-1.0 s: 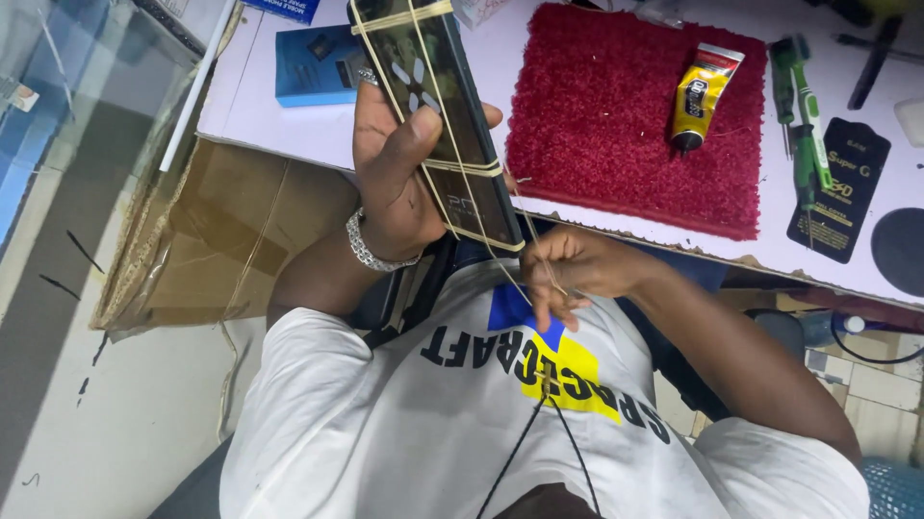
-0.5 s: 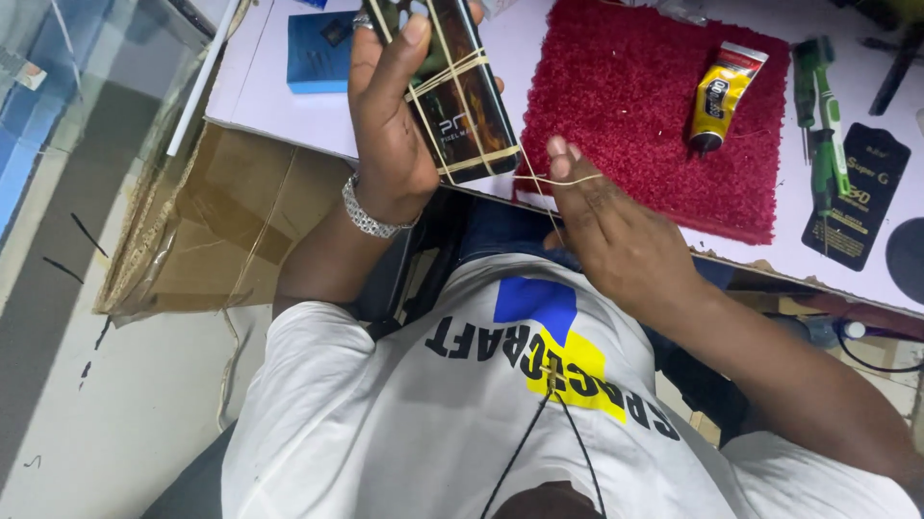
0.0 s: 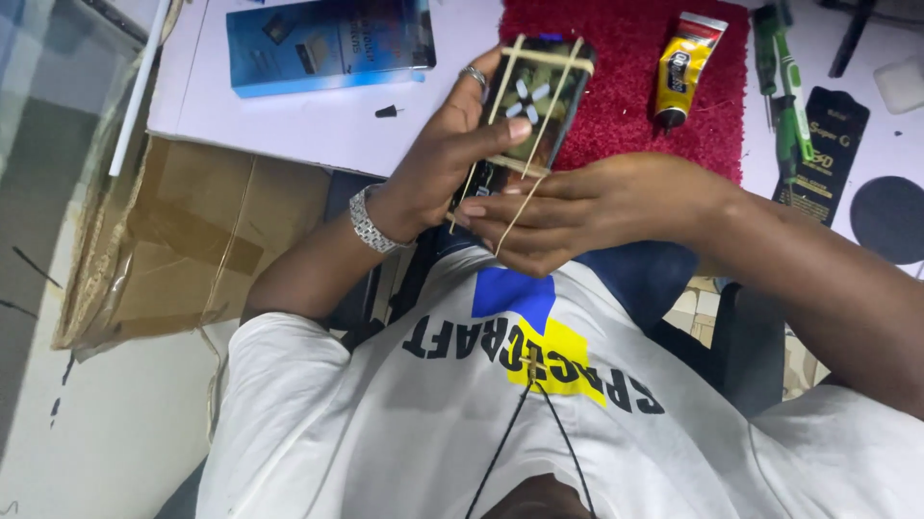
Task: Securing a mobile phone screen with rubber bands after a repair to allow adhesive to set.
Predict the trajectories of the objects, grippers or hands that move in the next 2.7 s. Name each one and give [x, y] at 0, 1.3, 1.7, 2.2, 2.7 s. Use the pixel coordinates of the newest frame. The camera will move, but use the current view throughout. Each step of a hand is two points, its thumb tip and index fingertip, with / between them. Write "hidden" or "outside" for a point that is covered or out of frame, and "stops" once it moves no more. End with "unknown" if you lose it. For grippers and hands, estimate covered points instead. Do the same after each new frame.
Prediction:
smartphone wrapped in rubber bands: [521, 134] [549, 201] [548, 222] [557, 208] [541, 95]
tan rubber band: [520, 211] [587, 217] [592, 225] [592, 216] [569, 110]
left hand: [523, 131]/[518, 45] [550, 212]/[583, 104] [553, 241]/[602, 133] [555, 222]/[594, 107] [529, 101]/[491, 26]
right hand: [534, 198]/[496, 243] [646, 191]/[583, 237] [645, 209]/[582, 245] [582, 257]/[573, 268] [628, 200]/[577, 141]

